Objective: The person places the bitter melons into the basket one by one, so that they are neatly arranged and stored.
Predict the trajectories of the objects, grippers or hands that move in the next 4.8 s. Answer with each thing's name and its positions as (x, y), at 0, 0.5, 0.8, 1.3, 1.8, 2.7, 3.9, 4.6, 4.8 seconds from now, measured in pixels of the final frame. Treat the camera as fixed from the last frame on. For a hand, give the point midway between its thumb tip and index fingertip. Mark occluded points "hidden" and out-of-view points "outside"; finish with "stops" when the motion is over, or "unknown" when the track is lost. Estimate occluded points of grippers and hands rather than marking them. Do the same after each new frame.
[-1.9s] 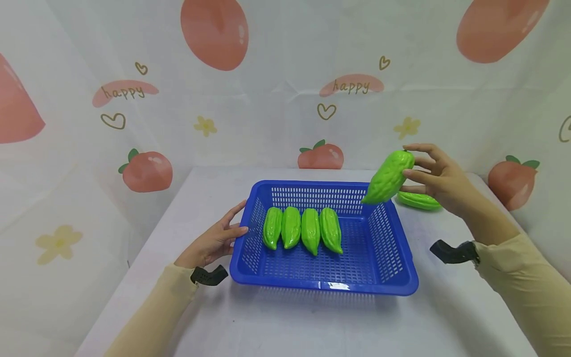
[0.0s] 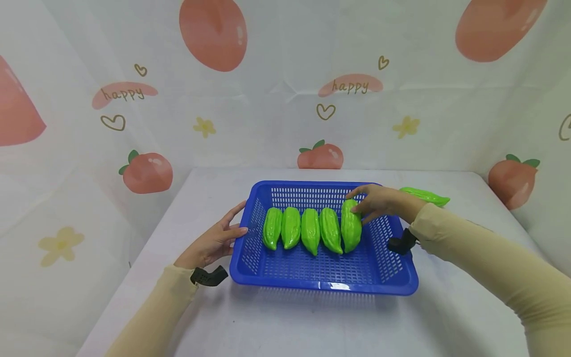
right hand: (348, 206) (346, 209) (346, 211) (346, 214) (344, 218) (344, 217) (344, 217) (345, 211) (346, 204)

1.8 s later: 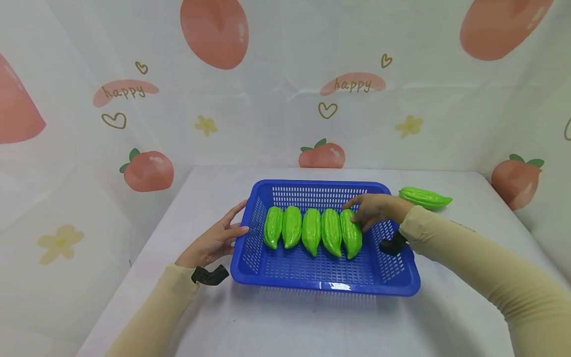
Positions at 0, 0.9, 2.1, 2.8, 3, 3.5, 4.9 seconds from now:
right hand: (346, 217) (345, 217) (345, 217) (346, 211) (347, 204) (367, 173) (427, 172)

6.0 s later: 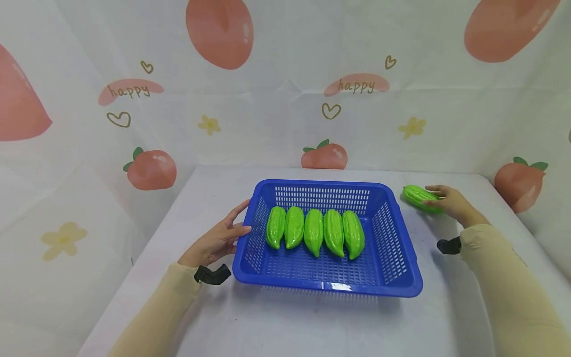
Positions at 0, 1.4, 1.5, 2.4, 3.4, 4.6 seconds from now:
green bitter melon: (423, 199) (422, 178) (421, 178) (414, 167) (381, 204) (373, 226)
right hand: (425, 196) (423, 168) (423, 166) (424, 153) (384, 187) (371, 214)

